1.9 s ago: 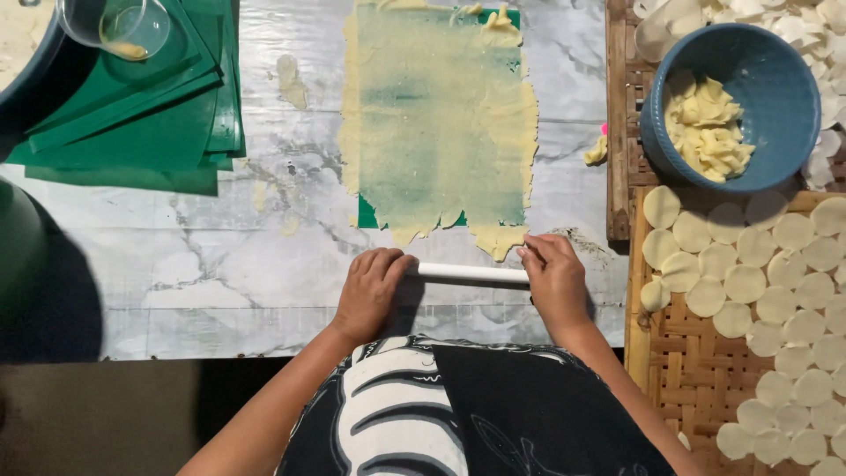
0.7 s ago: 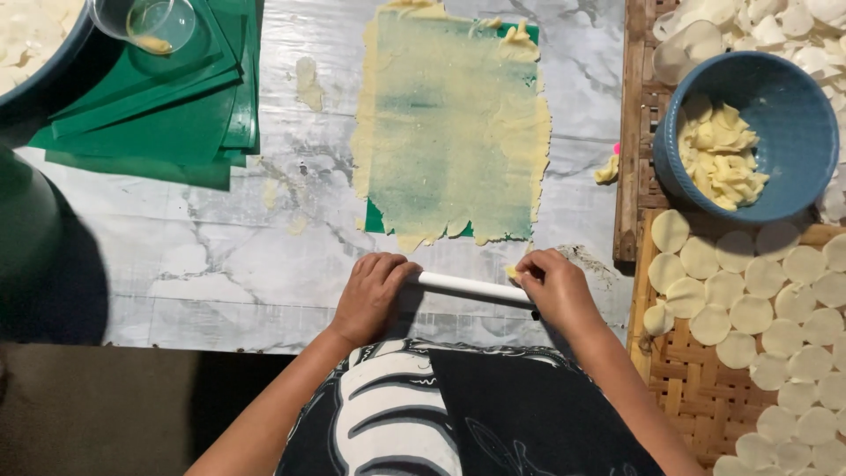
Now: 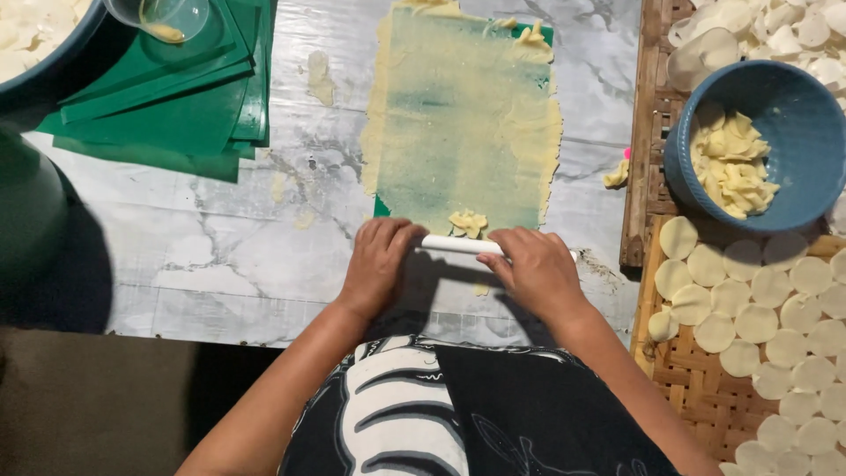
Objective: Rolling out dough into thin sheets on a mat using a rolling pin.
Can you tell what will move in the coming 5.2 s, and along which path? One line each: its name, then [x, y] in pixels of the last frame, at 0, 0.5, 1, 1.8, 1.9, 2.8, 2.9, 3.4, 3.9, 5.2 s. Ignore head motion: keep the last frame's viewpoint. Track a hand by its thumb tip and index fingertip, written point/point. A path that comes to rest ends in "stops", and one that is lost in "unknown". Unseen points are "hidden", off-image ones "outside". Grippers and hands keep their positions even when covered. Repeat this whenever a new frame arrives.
white rolling pin: [463, 245] [466, 222] [468, 215] [469, 192] [471, 192] [468, 218] [466, 235] [488, 202] [500, 135] [512, 98]
left hand: [407, 244]/[422, 228] [441, 186]/[430, 154] [440, 165]/[426, 129] [437, 131]/[422, 93] [439, 128]/[421, 90] [437, 195]/[428, 158] [437, 232]/[429, 194] [439, 199]/[447, 184] [475, 92]/[461, 57] [485, 72]/[477, 33]
right hand: [482, 258]/[490, 239] [486, 199]/[505, 164] [491, 171]/[507, 137] [497, 136]/[518, 104] [498, 131]/[521, 100] [496, 191]/[507, 162] [497, 230]/[505, 193] [539, 221]/[529, 195] [525, 105]/[544, 68] [533, 99]/[565, 68]

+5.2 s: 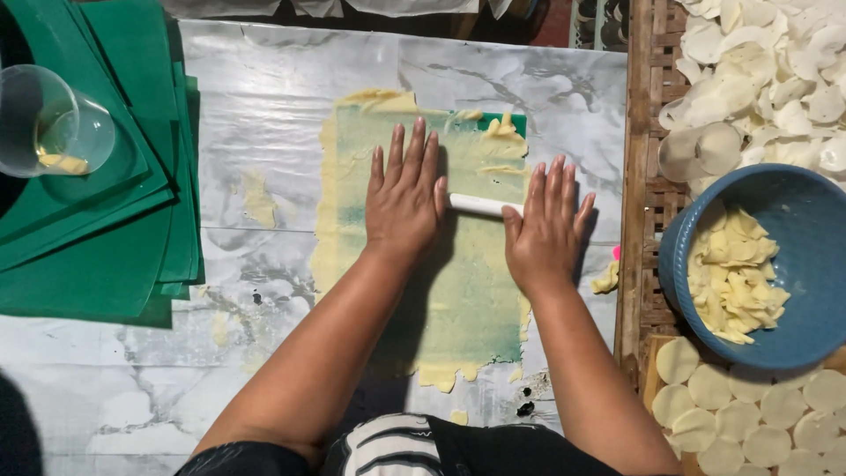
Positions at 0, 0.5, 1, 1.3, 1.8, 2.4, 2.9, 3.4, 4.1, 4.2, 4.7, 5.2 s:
white rolling pin: [481, 206] [482, 163] [479, 182] [483, 186] [483, 158] [482, 170] [480, 136] [476, 168] [468, 145] [466, 160] [472, 129] [471, 141]
crumpled yellow dough lump: [502, 134] [502, 134] [497, 153] [502, 146] [502, 146] [502, 146] hidden hidden hidden hidden hidden hidden
left hand: [447, 181]/[435, 134] [446, 88]/[425, 41] [459, 165]/[446, 117] [464, 191]/[457, 136] [455, 151]/[449, 106] [446, 181]/[443, 134] [454, 115]/[440, 74] [440, 173]/[424, 130] [428, 123]/[410, 78] [425, 151]/[409, 105] [432, 88]/[413, 47] [435, 114]/[419, 70]
right hand: [505, 206]/[540, 167] [514, 118]/[528, 80] [494, 170]/[502, 169] [501, 199]/[506, 182] [499, 174]/[529, 128] [500, 200]/[531, 155] [505, 129]/[533, 89] [491, 187]/[525, 141] [491, 132]/[529, 87] [490, 171]/[525, 123] [498, 104]/[528, 70] [497, 136]/[528, 86]

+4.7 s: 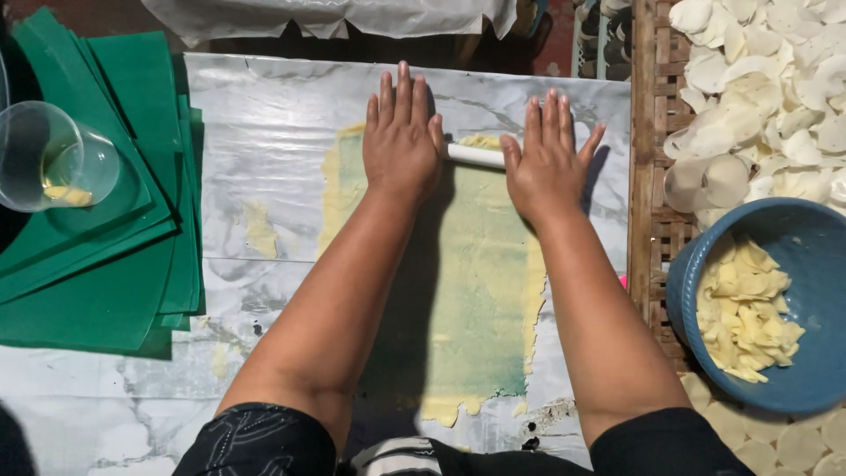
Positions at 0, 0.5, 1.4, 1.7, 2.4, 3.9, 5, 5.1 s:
white rolling pin: [477, 156] [476, 169] [503, 167] [498, 179] [481, 148] [477, 196] [402, 215] [403, 199]
left hand: [436, 116]/[418, 74] [440, 143]/[424, 98] [482, 117]/[467, 77] [482, 144]/[466, 96] [446, 95]/[427, 46] [440, 205]/[430, 167] [352, 188]/[334, 151] [347, 160]/[326, 123]
right hand: [504, 133]/[534, 98] [502, 165]/[534, 115] [539, 128]/[564, 95] [529, 161]/[559, 122] [511, 93]/[541, 53] [501, 211]/[524, 170] [401, 209]/[428, 160] [402, 179]/[422, 134]

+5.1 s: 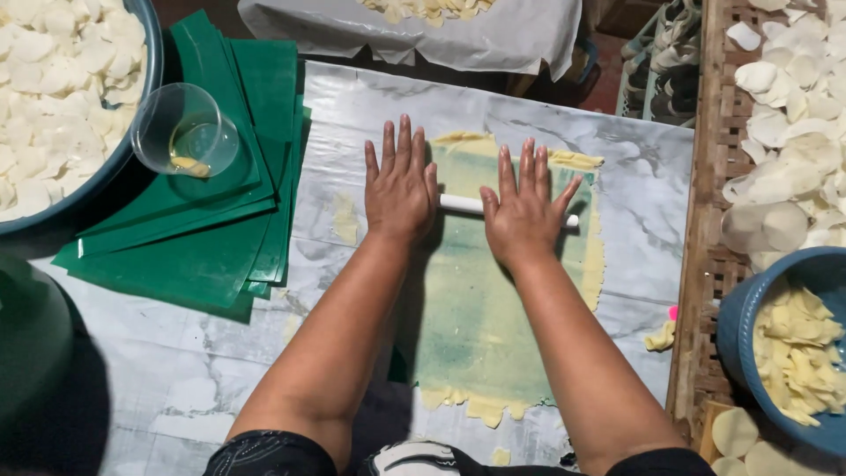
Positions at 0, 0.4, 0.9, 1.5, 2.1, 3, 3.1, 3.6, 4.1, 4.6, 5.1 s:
white rolling pin: [478, 206] [477, 165] [467, 202] [450, 300] [446, 336] [455, 400] [454, 412] [447, 425] [452, 427] [450, 428] [453, 437]
small pinch of yellow dough: hidden hidden hidden hidden hidden hidden hidden hidden hidden [783, 265] outside
left hand: [435, 164]/[420, 131] [436, 77]/[414, 42] [415, 160]/[401, 131] [405, 246]/[396, 218] [395, 313]/[382, 270] [404, 383]/[390, 339] [403, 407]/[390, 362] [441, 429]/[443, 392] [445, 431]/[449, 396] [445, 432]/[448, 398] [441, 441]/[438, 422]
right hand: [482, 187]/[504, 150] [491, 95]/[522, 59] [469, 202]/[496, 160] [498, 286]/[506, 254] [488, 336]/[510, 294] [495, 412]/[507, 367] [496, 440]/[505, 395] outside/[841, 379] [768, 274]/[781, 270] [777, 278]/[781, 273] [845, 276]/outside

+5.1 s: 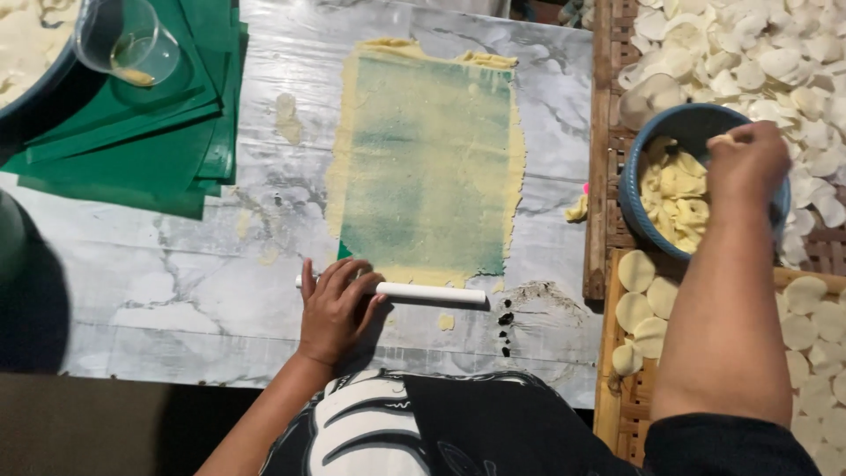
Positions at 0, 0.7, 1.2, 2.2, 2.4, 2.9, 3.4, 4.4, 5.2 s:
white rolling pin: [391, 290] [351, 308] [355, 246] [360, 239] [362, 240] [358, 266] [353, 249] [358, 262] [451, 227]
small pinch of yellow dough: [720, 140] [345, 244] [347, 245] [352, 246] [352, 246] hidden hidden hidden hidden
left hand: [380, 293]/[377, 279] [325, 310]/[329, 300] [329, 253]/[327, 235] [326, 222]/[315, 189] [326, 224]/[315, 192] [323, 244]/[310, 207] [314, 242]/[308, 206] [302, 274]/[309, 242] [417, 180]/[401, 144]
right hand: [715, 141]/[726, 141] [344, 248]/[353, 245] [394, 261]/[383, 238] [379, 244]/[398, 204] [378, 241]/[403, 209] [384, 272]/[398, 229] [390, 257]/[411, 219] [405, 284]/[404, 253] [490, 189]/[503, 160]

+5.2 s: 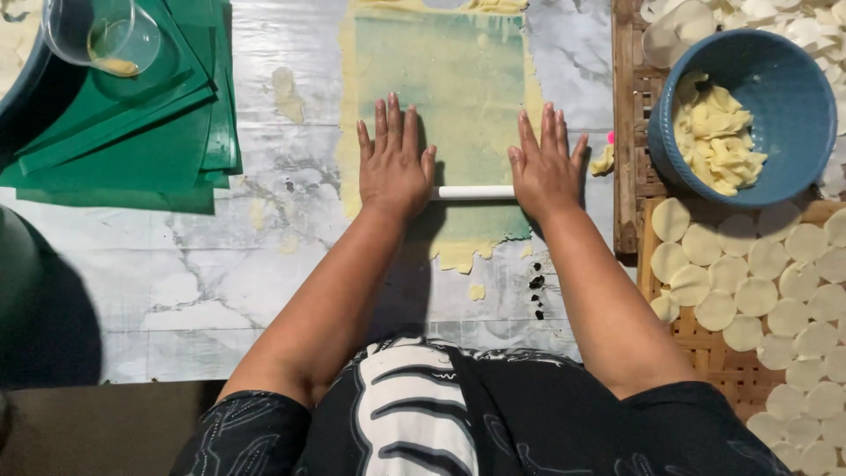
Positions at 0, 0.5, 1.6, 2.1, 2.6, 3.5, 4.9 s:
white rolling pin: [472, 193] [479, 246] [475, 251] [473, 254] [480, 275] [490, 220] [500, 214]
small pinch of yellow dough: hidden hidden hidden [687, 102] [542, 208] hidden hidden
left hand: [433, 147]/[412, 109] [428, 262]/[430, 221] [418, 274]/[438, 242] [422, 269]/[438, 248] [433, 275]/[447, 260] [444, 221]/[454, 192] [461, 193]/[449, 157]
right hand: [511, 148]/[521, 115] [520, 256]/[531, 218] [688, 82]/[690, 79] [699, 107]/[695, 108] [535, 223]/[536, 206] [543, 193]/[548, 198] [538, 187]/[550, 153]

